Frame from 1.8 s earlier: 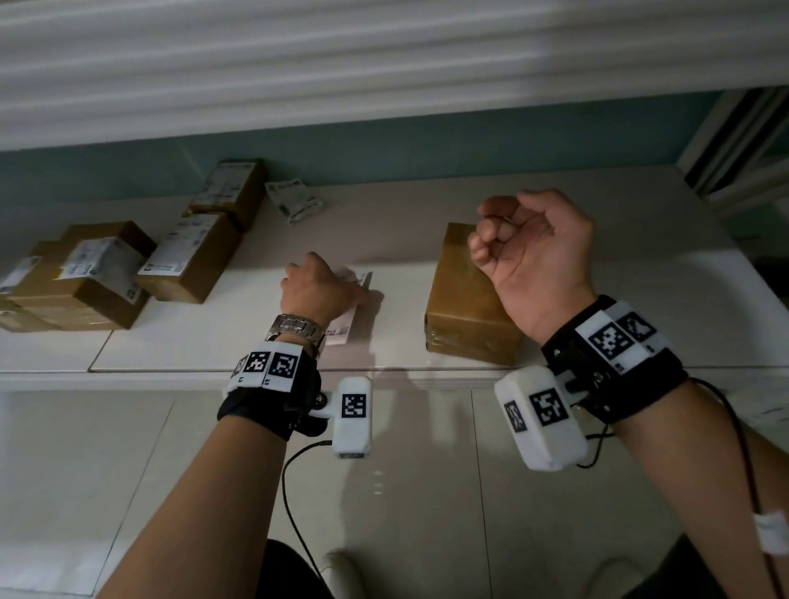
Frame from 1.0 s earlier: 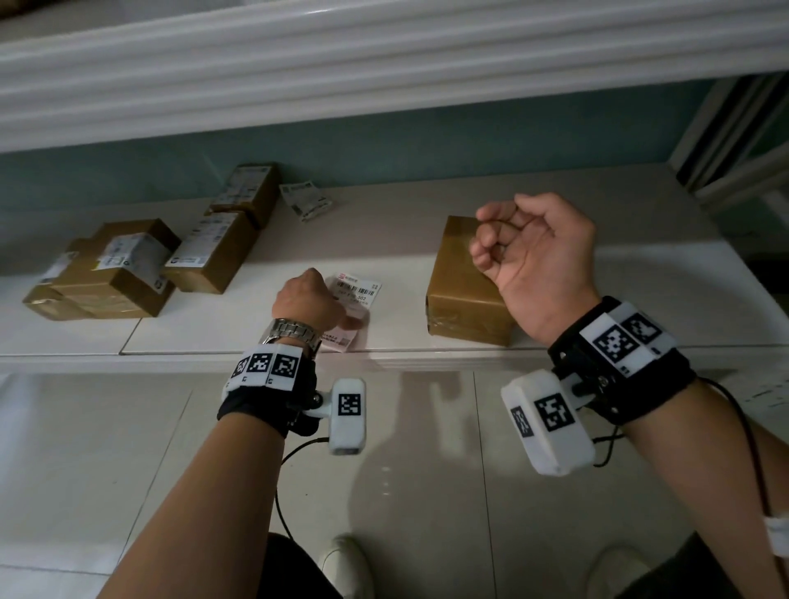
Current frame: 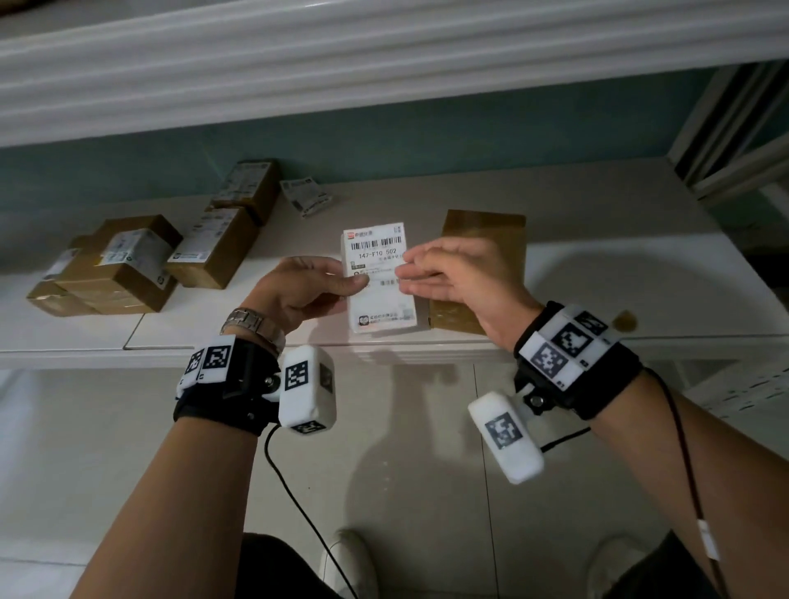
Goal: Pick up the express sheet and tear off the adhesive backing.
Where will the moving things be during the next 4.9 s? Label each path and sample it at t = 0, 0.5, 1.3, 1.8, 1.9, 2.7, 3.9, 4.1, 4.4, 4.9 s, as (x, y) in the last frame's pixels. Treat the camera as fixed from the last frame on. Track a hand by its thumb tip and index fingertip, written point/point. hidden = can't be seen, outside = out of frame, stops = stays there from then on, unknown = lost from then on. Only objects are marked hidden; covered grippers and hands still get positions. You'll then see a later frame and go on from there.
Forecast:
white express sheet with barcode: (378, 278) (404, 283) (410, 311) (433, 289) (433, 286) (430, 332) (449, 294) (447, 281) stops
white express sheet: hidden hidden (359, 335) (368, 309) (372, 312) (363, 329) (334, 300) (324, 277) (354, 301) (361, 305)
left hand: (369, 287)/(361, 280) (381, 271)/(389, 265) (382, 309)/(365, 291) (400, 286)/(391, 283) (397, 288)/(391, 284) (404, 311)/(395, 308) (329, 250)/(326, 266) (294, 233)/(285, 243) (334, 261)/(307, 285) (336, 279)/(301, 276)
right hand: (415, 258)/(406, 261) (406, 256)/(415, 238) (411, 302)/(406, 292) (404, 284)/(422, 286) (411, 280)/(427, 283) (403, 304)/(421, 305) (463, 237)/(469, 266) (471, 244)/(466, 258) (471, 249)/(470, 262) (472, 249)/(472, 261)

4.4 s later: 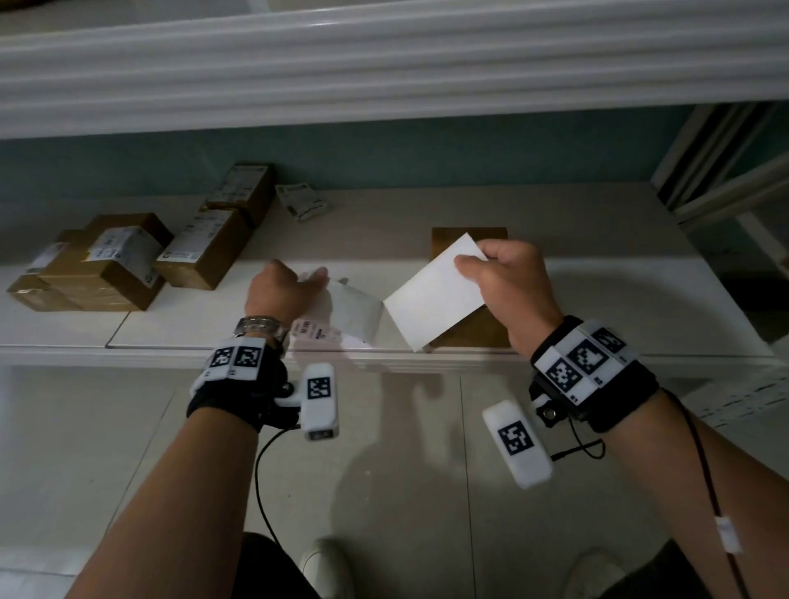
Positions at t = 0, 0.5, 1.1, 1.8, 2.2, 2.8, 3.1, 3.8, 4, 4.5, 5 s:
white express sheet with barcode: (438, 293) (439, 295) (428, 317) (432, 319) (429, 319) (406, 322) (405, 307) (444, 327) (464, 324) (476, 321) (473, 319)
white express sheet: (345, 308) (351, 311) (358, 328) stops
left hand: (326, 267)/(298, 290) (327, 285)/(293, 280) (419, 261)/(423, 267) (426, 265)/(431, 255) (434, 305)/(434, 280) (423, 310)/(428, 282) (420, 289)/(422, 266) (419, 285)/(418, 277) (401, 268)/(414, 273) (405, 284)/(413, 291) (406, 284)/(414, 293)
right hand: (461, 262)/(460, 274) (463, 262)/(462, 273) (443, 291)/(441, 279) (447, 273)/(450, 262) (438, 267)/(437, 249) (459, 278)/(456, 284) (443, 281)/(440, 289) (431, 291)/(433, 288) (436, 293)/(437, 288) (431, 289)/(442, 294) (431, 291)/(441, 295)

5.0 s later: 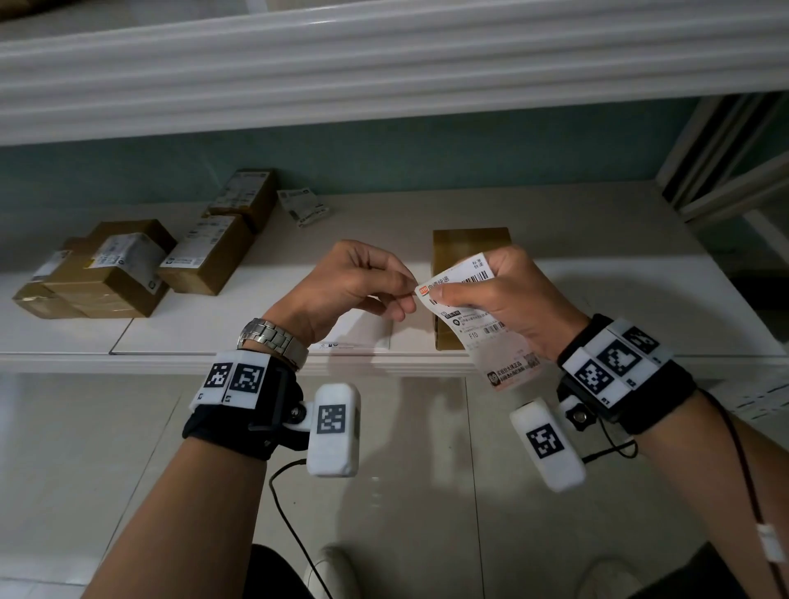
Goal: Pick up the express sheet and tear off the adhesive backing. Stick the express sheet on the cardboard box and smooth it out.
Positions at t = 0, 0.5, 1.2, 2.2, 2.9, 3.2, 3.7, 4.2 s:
white express sheet with barcode: (477, 321) (479, 323) (454, 314) (455, 325) (438, 294) (432, 284) (440, 258) (461, 264)
glossy translucent backing paper: hidden hidden hidden hidden (408, 272) (405, 269) (386, 265) (355, 296)
left hand: (409, 286)/(417, 295) (411, 290)/(418, 300) (415, 267)/(422, 275) (440, 279)/(438, 279) (395, 271)/(390, 275) (381, 272)/(373, 276) (355, 270)/(345, 279) (314, 283)/(297, 298)
right hand: (434, 292)/(444, 296) (431, 295)/(443, 299) (446, 259)/(454, 248) (451, 270)/(454, 260) (472, 258)/(457, 246) (477, 257)/(462, 248) (495, 248)/(481, 240) (522, 230)/(510, 223)

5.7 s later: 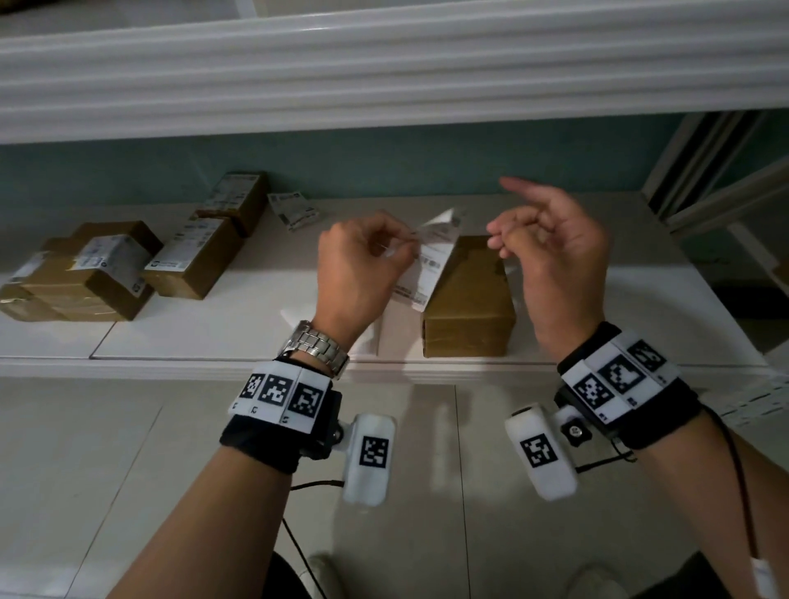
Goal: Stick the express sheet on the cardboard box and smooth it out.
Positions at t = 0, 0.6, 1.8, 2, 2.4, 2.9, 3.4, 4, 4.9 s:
white express sheet with barcode: (427, 259) (385, 241) (469, 258) (463, 265) (466, 268) (467, 276) (466, 277) (464, 286) (465, 291)
brown taped cardboard box: (469, 296) (462, 298) (465, 316) stops
left hand: (414, 243)/(414, 242) (379, 245)/(371, 246) (451, 263)/(453, 266) (449, 263)/(450, 268) (448, 277)/(448, 268) (452, 289)/(434, 259) (451, 288)/(421, 250) (457, 298)/(424, 254) (458, 307)/(429, 258)
right hand: (507, 223)/(506, 187) (457, 306)/(464, 267) (489, 252)/(488, 260) (482, 273)/(486, 269) (483, 279)/(487, 268) (476, 301)/(487, 269) (478, 299)/(501, 254) (476, 309)/(500, 257) (474, 315)/(497, 261)

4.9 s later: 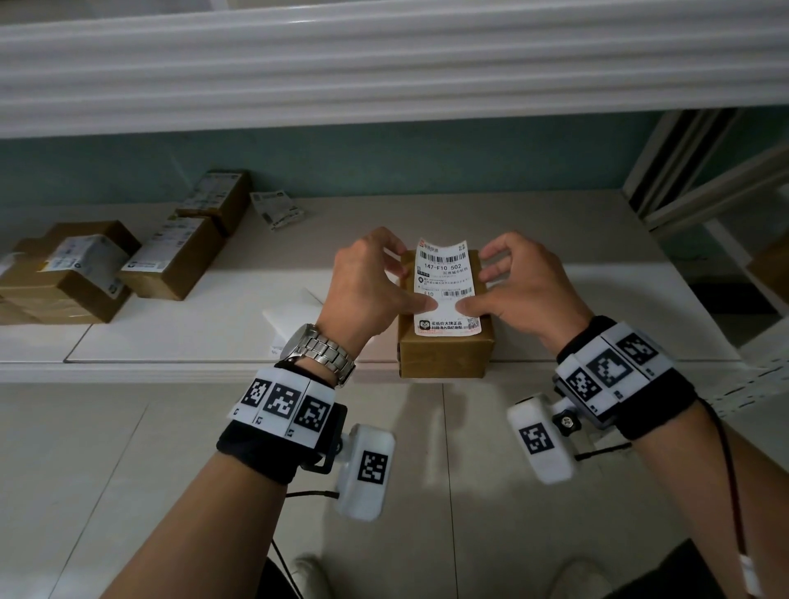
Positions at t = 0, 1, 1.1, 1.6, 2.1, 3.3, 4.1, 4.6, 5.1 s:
left hand: (438, 305)/(409, 257) (434, 310)/(409, 265) (434, 310)/(409, 265) (445, 317)/(411, 257) (418, 335)/(412, 260) (443, 307)/(432, 260) (439, 288)/(430, 257) (441, 281)/(416, 243) (437, 286)/(425, 261)
right hand: (454, 313)/(477, 260) (454, 315)/(474, 262) (456, 315)/(474, 262) (446, 322)/(474, 258) (472, 333)/(471, 262) (439, 301)/(460, 251) (436, 296)/(453, 245) (435, 294)/(456, 243) (445, 288)/(457, 246)

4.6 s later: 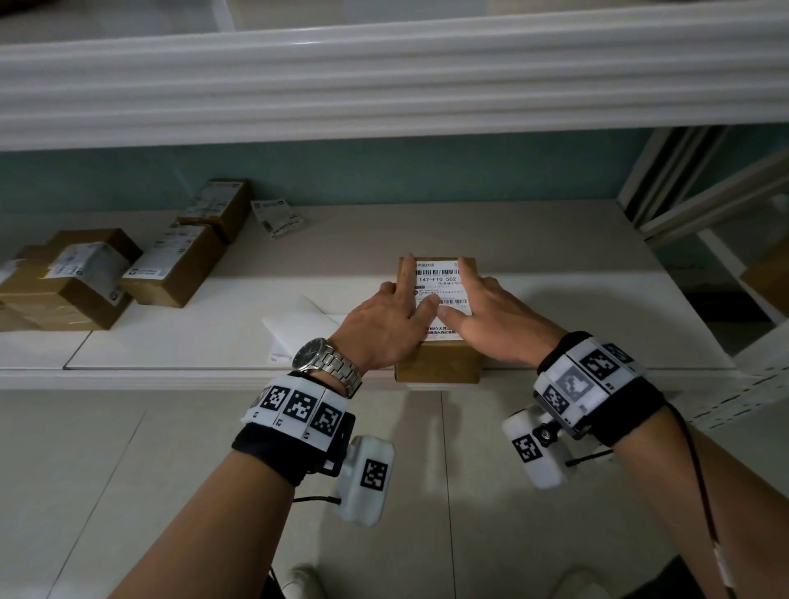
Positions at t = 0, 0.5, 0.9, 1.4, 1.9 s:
left hand: (439, 290)/(414, 252) (435, 294)/(424, 269) (434, 288)/(422, 254) (437, 290)/(422, 253) (419, 251)/(378, 215)
right hand: (433, 302)/(454, 252) (443, 296)/(455, 254) (444, 294)/(456, 254) (435, 302)/(454, 255) (454, 269)/(475, 242)

